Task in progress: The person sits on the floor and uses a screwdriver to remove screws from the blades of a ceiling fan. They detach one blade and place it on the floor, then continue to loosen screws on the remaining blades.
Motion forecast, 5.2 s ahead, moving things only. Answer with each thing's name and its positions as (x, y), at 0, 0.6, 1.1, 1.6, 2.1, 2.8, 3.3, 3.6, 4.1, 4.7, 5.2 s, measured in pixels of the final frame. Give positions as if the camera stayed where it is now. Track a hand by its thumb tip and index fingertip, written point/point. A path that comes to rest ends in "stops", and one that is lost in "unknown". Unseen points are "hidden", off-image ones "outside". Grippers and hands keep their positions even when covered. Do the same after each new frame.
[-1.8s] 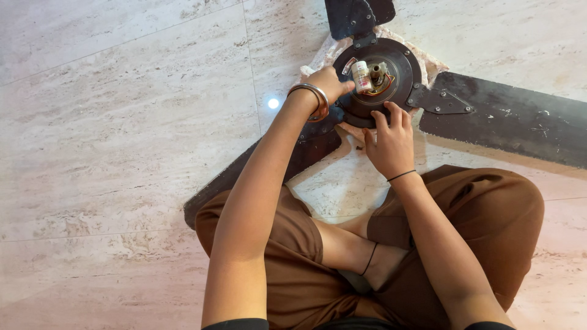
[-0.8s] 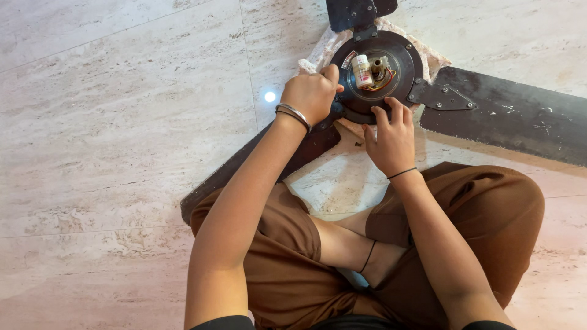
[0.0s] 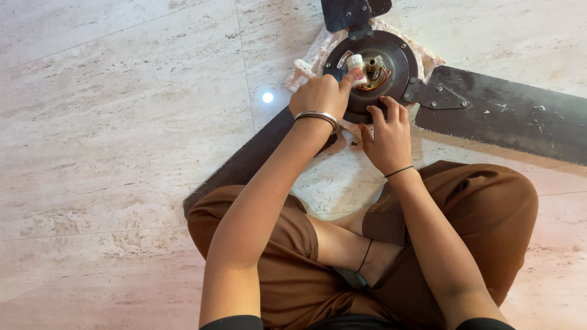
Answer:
left hand: (360, 70)/(332, 101) (355, 85)/(341, 86) (344, 93)/(337, 89) (334, 102)/(335, 97) (325, 98)/(332, 78) (320, 94)/(327, 70) (343, 104)/(327, 87) (340, 101)/(324, 89) (323, 94)/(326, 63) (338, 102)/(334, 67) (340, 105)/(330, 73)

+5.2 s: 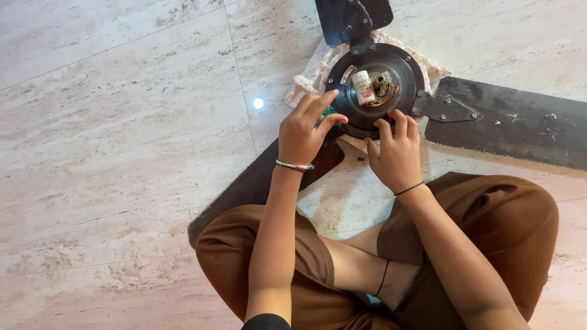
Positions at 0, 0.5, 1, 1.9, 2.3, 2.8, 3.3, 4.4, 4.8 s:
left hand: (347, 120)/(336, 87) (342, 114)/(331, 84) (333, 112)/(333, 82) (335, 112)/(333, 81) (343, 110)/(335, 81) (343, 115)/(330, 90) (330, 120)/(337, 86) (345, 113)/(328, 99) (347, 115)/(330, 102)

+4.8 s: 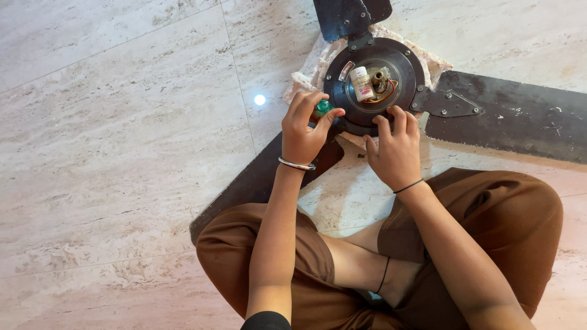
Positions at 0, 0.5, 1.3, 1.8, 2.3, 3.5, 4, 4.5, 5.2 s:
green-handled screwdriver: (323, 107) (323, 108) (323, 107) (322, 104) (321, 101) hidden (308, 171) (338, 170) (316, 196)
left hand: (344, 111)/(326, 98) (345, 112)/(327, 98) (343, 110)/(328, 94) (336, 105)/(327, 78) (335, 107)/(325, 84) (335, 114)/(329, 115) (368, 151)/(358, 147) (371, 160)/(371, 158) (319, 174)/(324, 171)
right hand: (367, 140)/(377, 118) (367, 140)/(376, 118) (366, 140)/(376, 119) (365, 139)/(375, 119) (366, 139)/(376, 119) (367, 138)/(377, 118) (376, 137)/(385, 123) (382, 142)/(391, 131) (330, 209)/(323, 187)

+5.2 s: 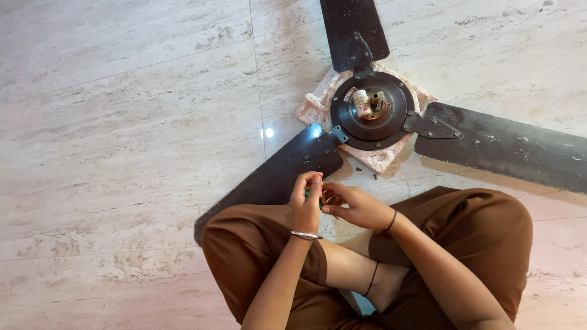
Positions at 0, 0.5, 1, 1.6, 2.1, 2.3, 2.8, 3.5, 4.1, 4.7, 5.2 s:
green-handled screwdriver: (315, 196) (355, 167) (385, 172) (404, 168) (396, 164) (392, 171) (400, 173) (368, 178) (341, 183) (367, 164) (370, 161)
single black fan blade: (269, 185) (269, 185) (269, 188) (248, 164) (209, 146) (212, 152) (199, 166) (203, 166) (203, 169) (205, 160) (205, 160)
left hand: (319, 176)/(323, 175) (309, 174)/(322, 180) (299, 171)/(298, 172) (295, 175)/(285, 171) (209, 164)/(216, 165) (211, 164)/(221, 169) (221, 174)/(225, 176) (219, 176)/(224, 176) (223, 174)/(227, 177) (233, 146)/(228, 144) (334, 146)/(331, 120)
right hand: (326, 208)/(322, 190) (353, 181)/(355, 171) (380, 181)/(379, 171) (399, 176)/(397, 166) (393, 174)/(392, 166) (389, 176)/(388, 175) (394, 178)/(403, 171) (379, 187)/(376, 174) (353, 187)/(342, 172) (371, 168)/(370, 159) (378, 166)/(380, 156)

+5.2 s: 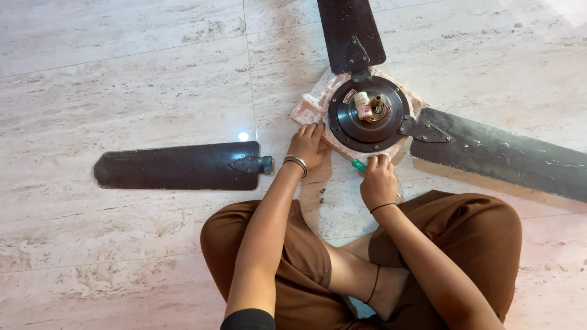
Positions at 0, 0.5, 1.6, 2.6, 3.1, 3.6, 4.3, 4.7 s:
green-handled screwdriver: (362, 169) (362, 170) (372, 175) (444, 126) (433, 120) (435, 121) (431, 121) (429, 120)
black ceiling fan: (369, 112) (369, 112) (357, 132) (362, 143) stops
white foam block: (361, 116) (361, 116) (348, 135) (354, 145) stops
left hand: (324, 153)/(321, 127) (320, 152)/(322, 135) (324, 181)/(325, 165) (326, 166)/(323, 170) (329, 167)/(326, 169) stops
right hand: (370, 174)/(372, 164) (370, 177)/(373, 166) (382, 187)/(380, 175) (437, 127)/(445, 118) (433, 124)/(444, 96) (435, 124)/(446, 99) (432, 123)/(442, 99) (429, 123)/(438, 99)

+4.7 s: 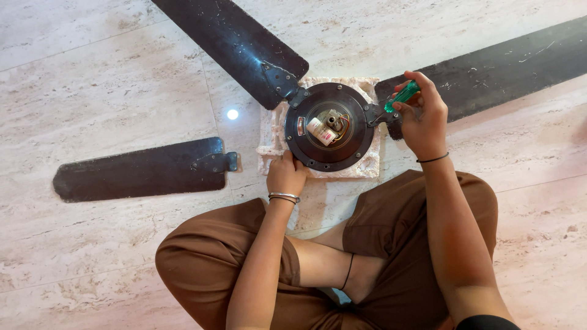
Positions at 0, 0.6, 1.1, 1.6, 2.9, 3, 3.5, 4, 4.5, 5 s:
green-handled screwdriver: (397, 101) (385, 108) (388, 108) (388, 110) (394, 111) stops
right hand: (398, 103)/(406, 75) (383, 102)/(387, 87) (399, 108)/(388, 95) (400, 99)/(396, 92) (397, 104)/(412, 95) (396, 103)/(410, 94) (393, 105)/(415, 96) (398, 105)/(404, 94) (397, 109)/(402, 103) (413, 107)/(404, 98)

